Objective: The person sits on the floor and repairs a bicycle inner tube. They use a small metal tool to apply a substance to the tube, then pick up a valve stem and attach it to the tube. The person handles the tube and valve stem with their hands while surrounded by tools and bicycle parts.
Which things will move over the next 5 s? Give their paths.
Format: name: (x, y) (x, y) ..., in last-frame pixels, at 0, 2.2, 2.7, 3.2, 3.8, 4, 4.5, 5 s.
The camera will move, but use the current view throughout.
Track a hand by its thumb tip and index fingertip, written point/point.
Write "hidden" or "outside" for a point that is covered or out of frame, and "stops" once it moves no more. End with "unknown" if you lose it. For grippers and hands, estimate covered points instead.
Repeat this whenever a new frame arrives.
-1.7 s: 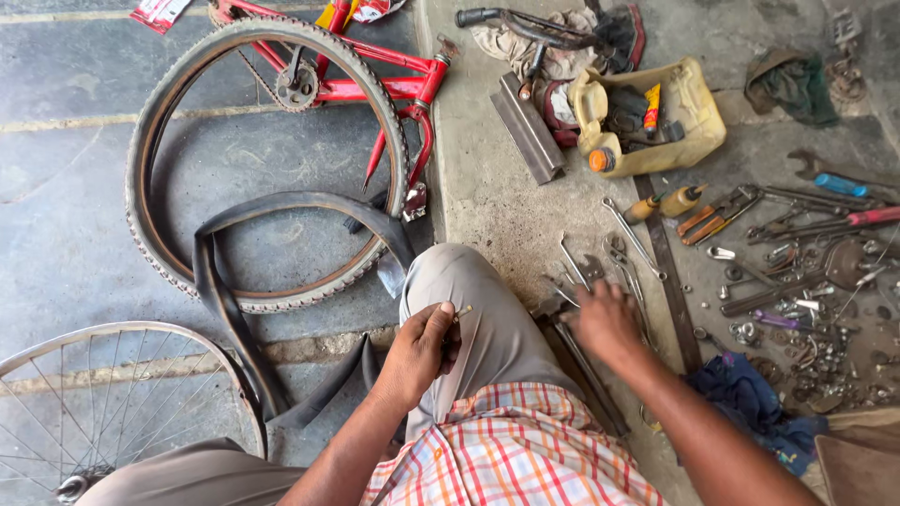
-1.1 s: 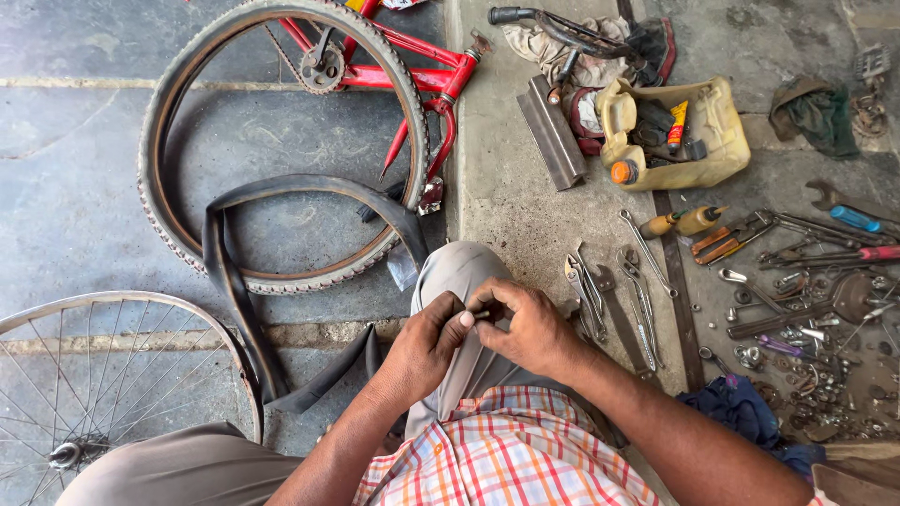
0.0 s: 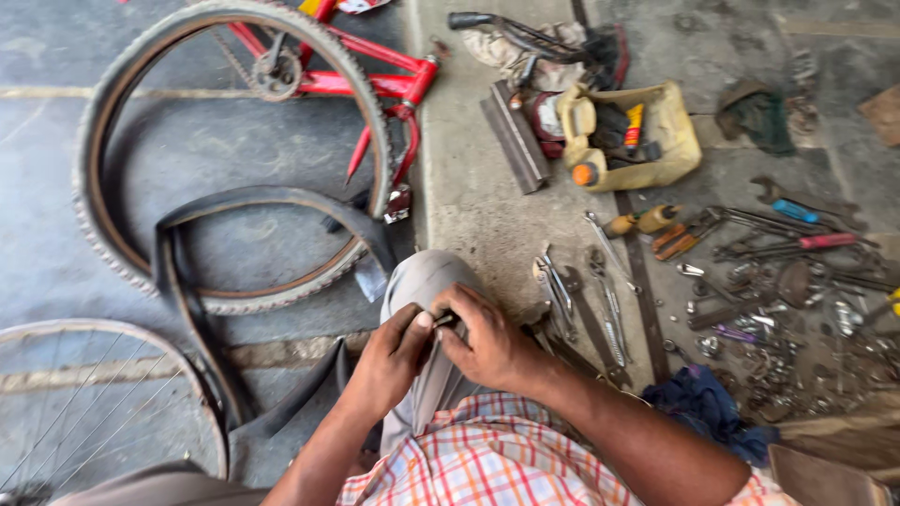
small metal valve stem: (442, 322) hidden hidden (413, 331) (430, 322) (429, 326) (433, 325) (439, 332)
right hand: (441, 327)/(439, 309) outside outside (468, 336)/(464, 324) (447, 317)/(449, 313) (443, 312)/(450, 323) (447, 307)/(443, 299) (443, 303)/(437, 289)

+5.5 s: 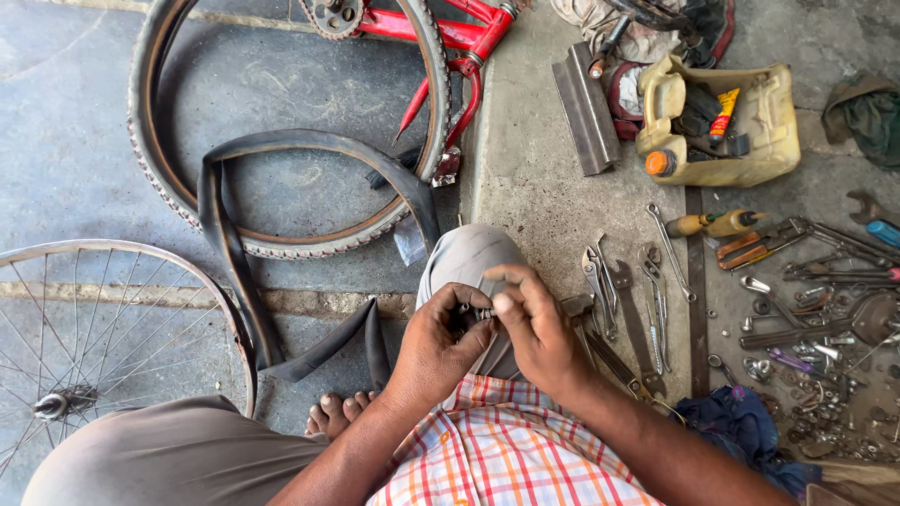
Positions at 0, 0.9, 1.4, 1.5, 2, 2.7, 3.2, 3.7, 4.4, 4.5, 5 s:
small metal valve stem: (480, 313) (491, 315) (486, 306) (489, 304) (472, 298) (446, 281) (482, 296) (477, 294) (477, 315) (487, 308) (452, 282)
left hand: (491, 326)/(486, 309) (486, 319)/(489, 317) (489, 318)/(483, 312) (489, 315)/(482, 308) (479, 310)/(467, 296) (452, 294)/(444, 286) (474, 291)/(482, 286) (473, 301)/(468, 293) (476, 307)/(465, 293) (482, 316)/(472, 300) (457, 293)/(444, 282)
right hand: (501, 299)/(492, 278) (501, 321)/(500, 307) (509, 322)/(504, 315) (527, 311)/(514, 301) (502, 325)/(490, 260) (482, 331)/(474, 268) (519, 297)/(511, 260) (492, 308)/(493, 264) (492, 318)/(499, 248) (501, 317)/(491, 257) (480, 330)/(476, 290)

